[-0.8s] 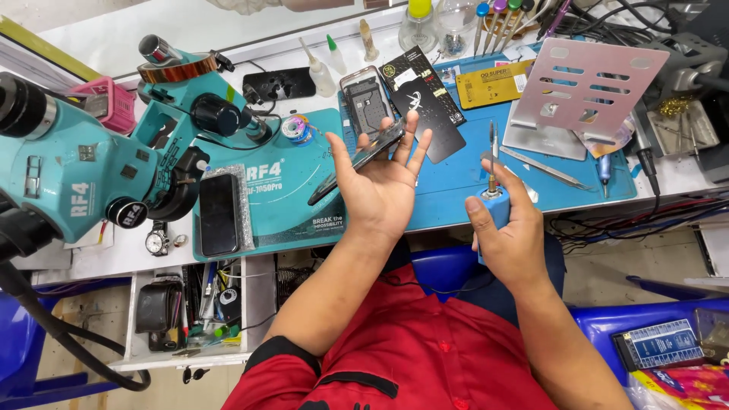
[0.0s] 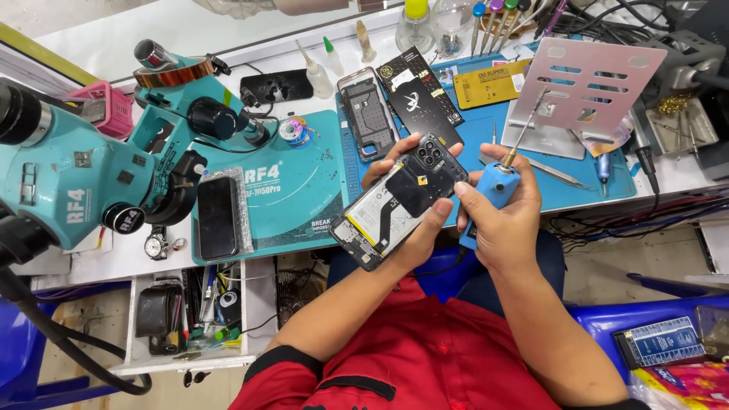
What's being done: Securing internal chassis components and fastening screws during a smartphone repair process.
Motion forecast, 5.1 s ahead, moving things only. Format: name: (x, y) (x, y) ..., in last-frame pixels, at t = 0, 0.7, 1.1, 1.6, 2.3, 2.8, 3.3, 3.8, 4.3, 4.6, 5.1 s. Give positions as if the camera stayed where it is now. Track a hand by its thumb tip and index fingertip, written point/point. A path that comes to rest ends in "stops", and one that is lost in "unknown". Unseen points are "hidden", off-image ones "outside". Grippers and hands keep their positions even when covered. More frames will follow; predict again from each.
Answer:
black smartphone with exposed internals: (399, 202) (367, 194) (371, 186) (383, 191) (381, 188) (386, 191) (379, 168) (367, 166) (372, 165) (349, 159) (367, 174)
blue electric rotary tool: (493, 191) (444, 223) (462, 210) (462, 208) (425, 212) (347, 236) (372, 233) (357, 250) (340, 255) (399, 225) (436, 197)
left hand: (449, 205)/(392, 163) (410, 172)/(355, 157) (415, 181)/(368, 143) (427, 186)/(391, 142) (430, 186)/(408, 142) (432, 187)/(424, 145) (403, 172)/(399, 120) (367, 167)/(395, 117) (375, 169)/(403, 119) (350, 161)/(375, 109) (362, 176)/(395, 118)
right hand: (460, 183)/(483, 150) (431, 219)/(441, 180) (445, 206)/(458, 165) (441, 207)/(446, 180) (440, 201)/(442, 180) (454, 200)/(452, 181) (471, 204)/(472, 174) (458, 225)/(456, 186) (449, 226)/(447, 187) (467, 210)/(498, 158) (466, 183)/(501, 165)

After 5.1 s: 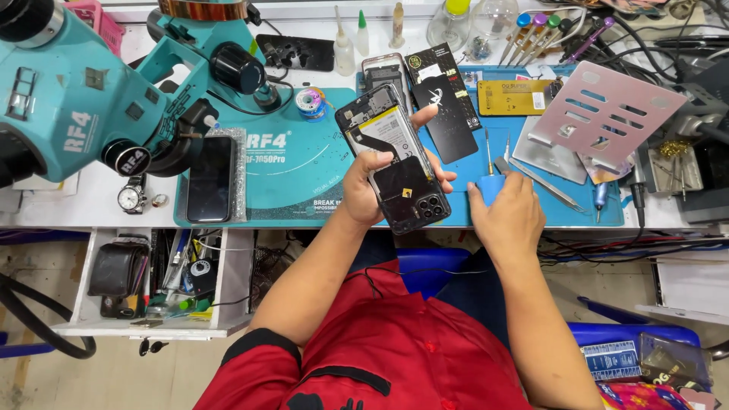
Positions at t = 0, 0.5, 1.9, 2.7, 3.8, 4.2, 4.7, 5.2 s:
black smartphone with exposed internals: (393, 159) (405, 162) (440, 162) (440, 166) (421, 168) (432, 172) (431, 175) (439, 182)
blue electric rotary tool: (492, 190) (524, 202) stops
long slim metal hand tool: (547, 183) (547, 183) (621, 193) (595, 225) (653, 198) (564, 182) (607, 196) (607, 196)
left hand: (390, 160)/(431, 108) (408, 161)/(445, 118) (468, 183)/(462, 120) (470, 185)/(463, 121) (452, 165)/(442, 137) (466, 172)/(456, 143) (467, 181)/(456, 147) (480, 198)/(474, 153)
right hand: (472, 188)/(508, 176) (464, 186)/(503, 174) (580, 197)/(603, 186) (530, 206)/(559, 207) (586, 196)/(592, 195) (540, 181)/(552, 172) (480, 181)/(475, 184) (490, 167)/(485, 176)

